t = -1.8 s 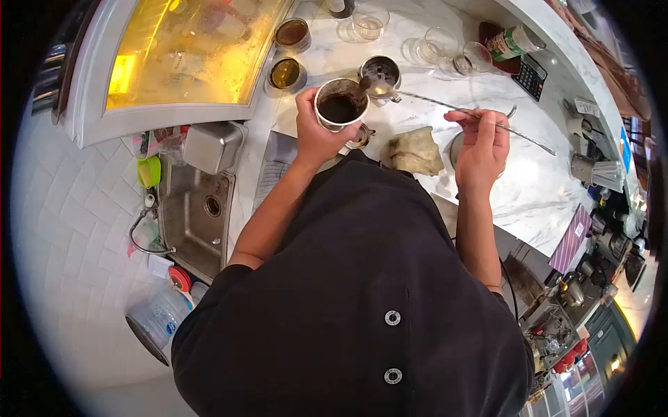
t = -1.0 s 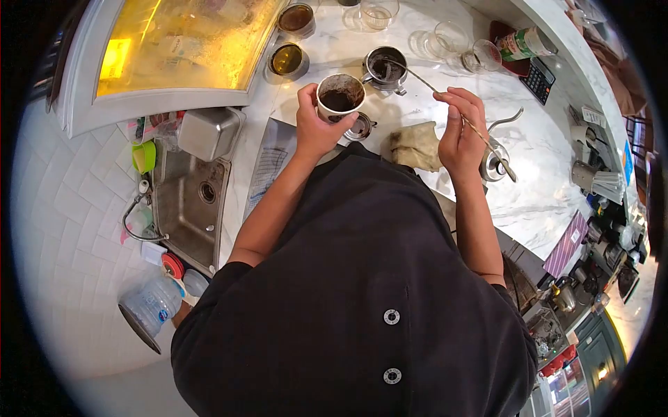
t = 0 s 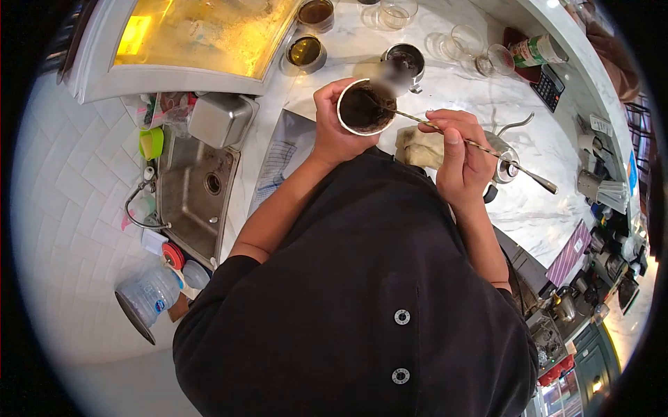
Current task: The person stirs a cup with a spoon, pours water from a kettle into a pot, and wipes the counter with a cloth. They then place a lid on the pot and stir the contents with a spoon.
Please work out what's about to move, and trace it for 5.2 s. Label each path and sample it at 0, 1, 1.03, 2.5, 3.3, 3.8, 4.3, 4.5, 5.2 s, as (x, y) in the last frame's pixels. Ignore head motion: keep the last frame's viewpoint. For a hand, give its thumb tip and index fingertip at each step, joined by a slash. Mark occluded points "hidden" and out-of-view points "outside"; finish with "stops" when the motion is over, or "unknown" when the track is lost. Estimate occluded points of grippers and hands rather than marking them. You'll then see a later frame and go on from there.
white paper cup of coffee grounds: (366, 107) (363, 101) (363, 101) (369, 98) (370, 101) (362, 91) (359, 88) (361, 90) (343, 101)
long twisted metal bar spoon: (459, 138) (486, 114) (487, 111) (449, 130) (451, 116) (489, 104) (465, 105) (467, 106) (424, 97)
left hand: (388, 126)/(348, 85) (381, 123)/(345, 83) (380, 122)/(344, 83) (378, 118)/(350, 80) (378, 121)/(352, 84) (375, 112)/(346, 81) (373, 109)/(345, 79) (372, 111)/(346, 81) (354, 120)/(330, 89)
right hand: (445, 128)/(436, 126) (511, 120)/(493, 114) (512, 118)/(494, 111) (436, 120)/(429, 119) (458, 112)/(442, 111) (511, 110)/(494, 102) (464, 103)/(457, 95) (469, 105)/(463, 97) (419, 92)/(407, 92)

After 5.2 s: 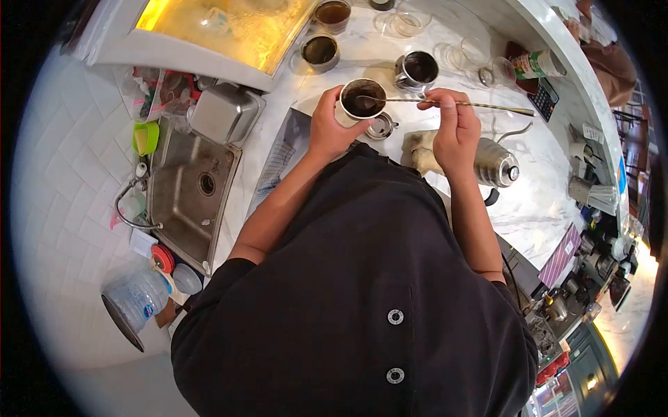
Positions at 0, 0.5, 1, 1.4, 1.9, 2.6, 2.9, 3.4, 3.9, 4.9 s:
white paper cup of coffee grounds: (361, 101) (323, 105) (263, 134) (249, 136) stops
long twisted metal bar spoon: (444, 102) (354, 62) (237, 101) (225, 105) (227, 107) (240, 110) (242, 109) (236, 110) stops
small steel coffee filter pot: (416, 71) (416, 71) (416, 71) (416, 71) (416, 71) (416, 71) (416, 71) (416, 71) (416, 71) (416, 90)
left hand: (371, 121)/(348, 89) (333, 122)/(311, 94) (277, 141)/(253, 129) (262, 142)/(240, 135) (261, 143)/(239, 134) (263, 146)/(239, 137) (264, 149)/(240, 139) (261, 157)/(236, 144) (385, 103)/(377, 81) (390, 93)/(390, 84)
right hand: (444, 97)/(431, 95) (340, 76)/(342, 76) (243, 115)/(249, 112) (228, 116)/(236, 112) (228, 112)/(237, 110) (250, 108)/(258, 105) (274, 101)/(279, 100) (361, 107)/(359, 108) (435, 102)/(439, 95) (413, 117)/(417, 120)

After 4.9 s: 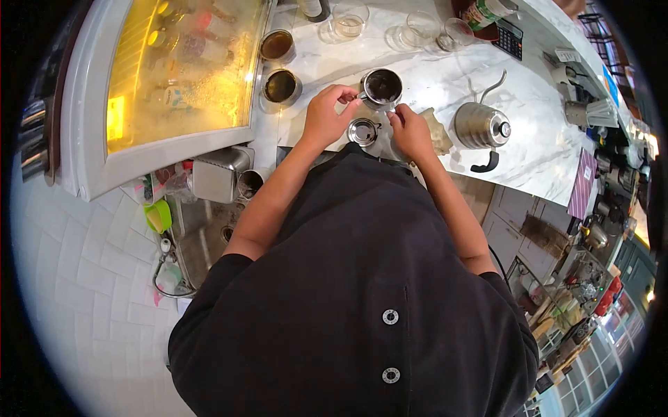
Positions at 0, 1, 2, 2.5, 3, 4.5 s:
steel gooseneck kettle: (481, 126) (481, 126) (482, 137) (474, 158) (456, 172) (459, 181)
left hand: (358, 103)/(354, 95) (375, 130)/(363, 110) (428, 157)/(425, 145) (393, 147)/(386, 135) (366, 125)/(351, 107) (364, 113)/(360, 106)
right hand: (389, 115)/(394, 115) (481, 156)/(478, 155) (497, 155)/(487, 171) (502, 181)/(497, 199) (480, 187)/(481, 206) (480, 194)/(486, 217)

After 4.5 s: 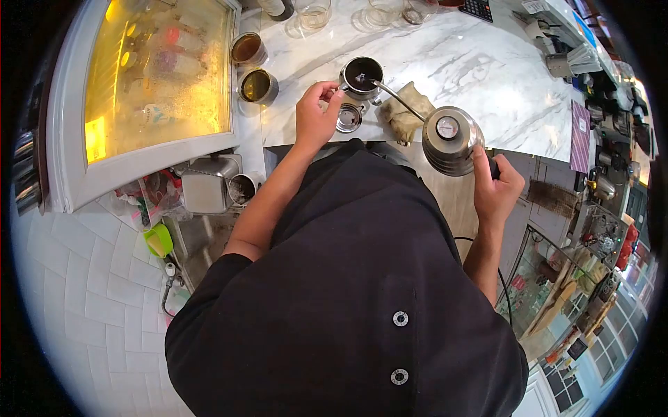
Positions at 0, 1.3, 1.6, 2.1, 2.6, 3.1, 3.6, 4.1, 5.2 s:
right hand: (478, 148)/(489, 174) (477, 144)/(489, 170) (474, 149)/(487, 171) (480, 144)/(492, 167) (480, 149)/(492, 173) (476, 141)/(488, 163) (479, 139)/(490, 163) (479, 145)/(490, 167) (482, 135)/(492, 159)

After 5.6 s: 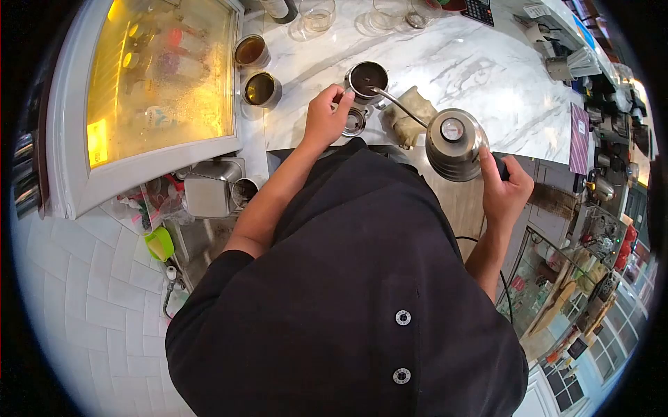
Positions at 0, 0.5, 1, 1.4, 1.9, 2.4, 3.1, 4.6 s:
steel gooseneck kettle: (456, 145) (454, 134) (458, 134) (454, 142) (450, 133) (453, 134) (458, 136) (467, 97)
left hand: (351, 94)/(345, 102) (352, 94)/(345, 101) (352, 93)/(345, 102) (351, 93)/(348, 103) (352, 92)/(351, 100) (352, 93)/(350, 102) (352, 93)/(348, 104) (342, 114)/(332, 107)

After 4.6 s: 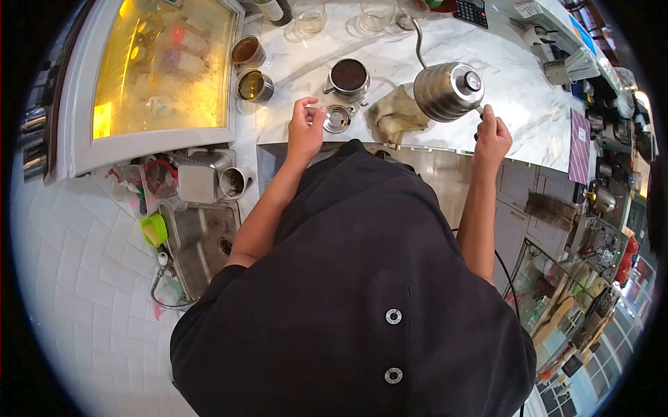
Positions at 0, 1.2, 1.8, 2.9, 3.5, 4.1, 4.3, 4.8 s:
round steel lid: (336, 119) (336, 119) (336, 119) (324, 129) (353, 71) stops
left hand: (324, 109)/(316, 102) (345, 135)/(340, 134) (313, 131)/(311, 127) (300, 149)/(298, 145) (301, 113)/(298, 106) (325, 82)/(321, 80) (331, 80)/(326, 80) (317, 96)/(309, 94)
right hand: (487, 108)/(479, 121) (486, 102)/(481, 121) (413, 134)/(422, 128) (336, 143)/(333, 140) (371, 69)/(369, 73) (364, 70)/(367, 76) (362, 71)/(366, 77) (379, 98)/(377, 99)

